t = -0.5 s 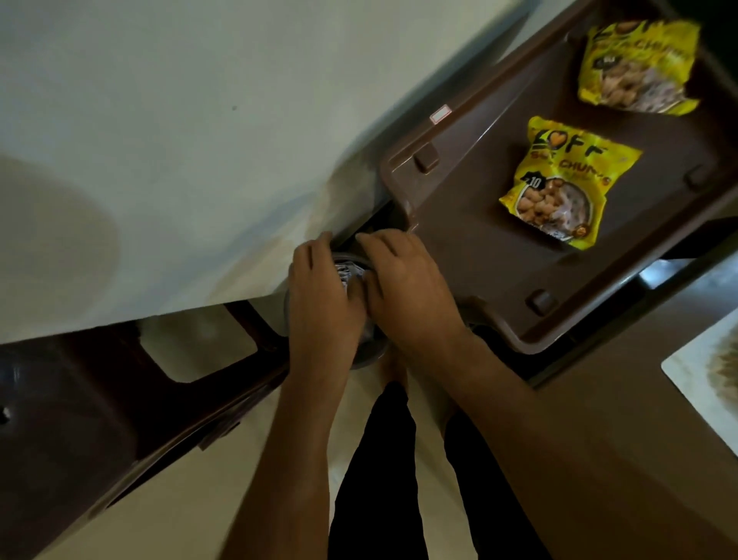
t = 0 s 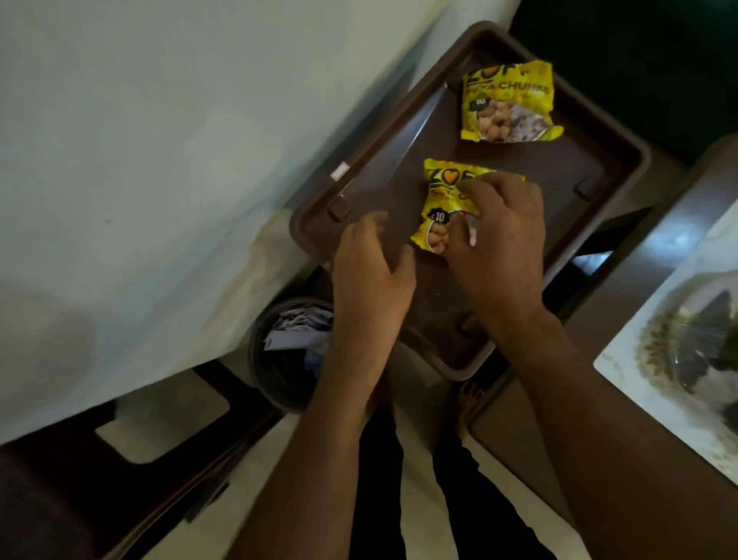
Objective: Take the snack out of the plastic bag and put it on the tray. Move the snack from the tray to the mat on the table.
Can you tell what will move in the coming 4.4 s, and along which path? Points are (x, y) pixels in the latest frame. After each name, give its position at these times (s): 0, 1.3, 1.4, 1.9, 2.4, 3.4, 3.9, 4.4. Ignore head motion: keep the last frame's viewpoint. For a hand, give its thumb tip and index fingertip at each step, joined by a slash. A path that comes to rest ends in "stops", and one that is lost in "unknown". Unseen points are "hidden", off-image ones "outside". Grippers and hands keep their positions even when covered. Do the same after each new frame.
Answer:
yellow Zoff soya chunks packet: (461, 208) (461, 208) (461, 208) (461, 208) (461, 208) (461, 208) (461, 208) (469, 224)
yellow Zoff soya chunks packet: (509, 103) (509, 103) (509, 103) (504, 109) (497, 137) (489, 129) (455, 116) (412, 161)
left hand: (408, 244)/(386, 211) (399, 216)/(399, 193) (413, 186)/(412, 168) (457, 145)/(457, 113) (462, 166)/(480, 95) (479, 128)/(480, 84) (443, 129)/(437, 87) (403, 177)/(397, 142)
right hand: (469, 225)/(471, 188) (540, 158)/(537, 163) (555, 145)/(552, 147) (550, 137)/(556, 130) (527, 136)/(533, 98) (512, 149)/(548, 102) (524, 199)/(539, 181) (452, 245)/(514, 222)

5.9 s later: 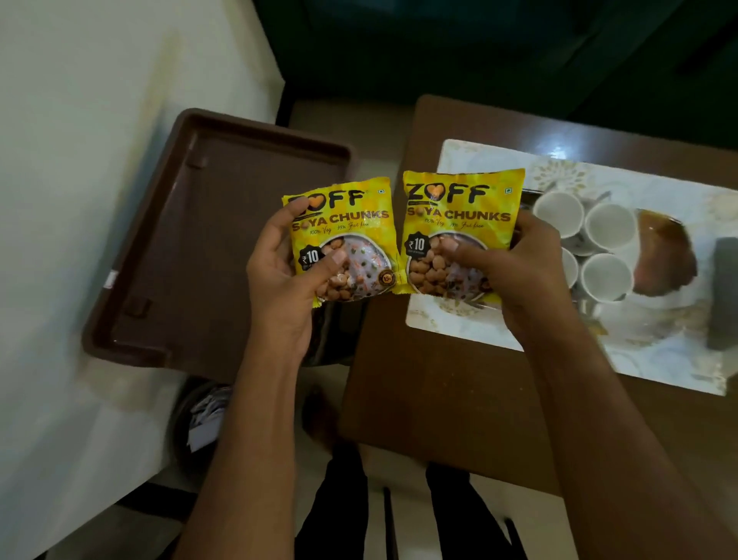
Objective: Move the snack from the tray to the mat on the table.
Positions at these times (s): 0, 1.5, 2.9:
yellow Zoff soya chunks packet: (460, 234) (663, 266) (658, 265)
yellow Zoff soya chunks packet: (344, 240) (475, 240) (479, 236)
left hand: (344, 259)/(312, 211) (478, 251)/(437, 194) (501, 247)/(491, 199)
right hand: (443, 249)/(464, 218) (660, 273)/(686, 253) (639, 263)/(667, 225)

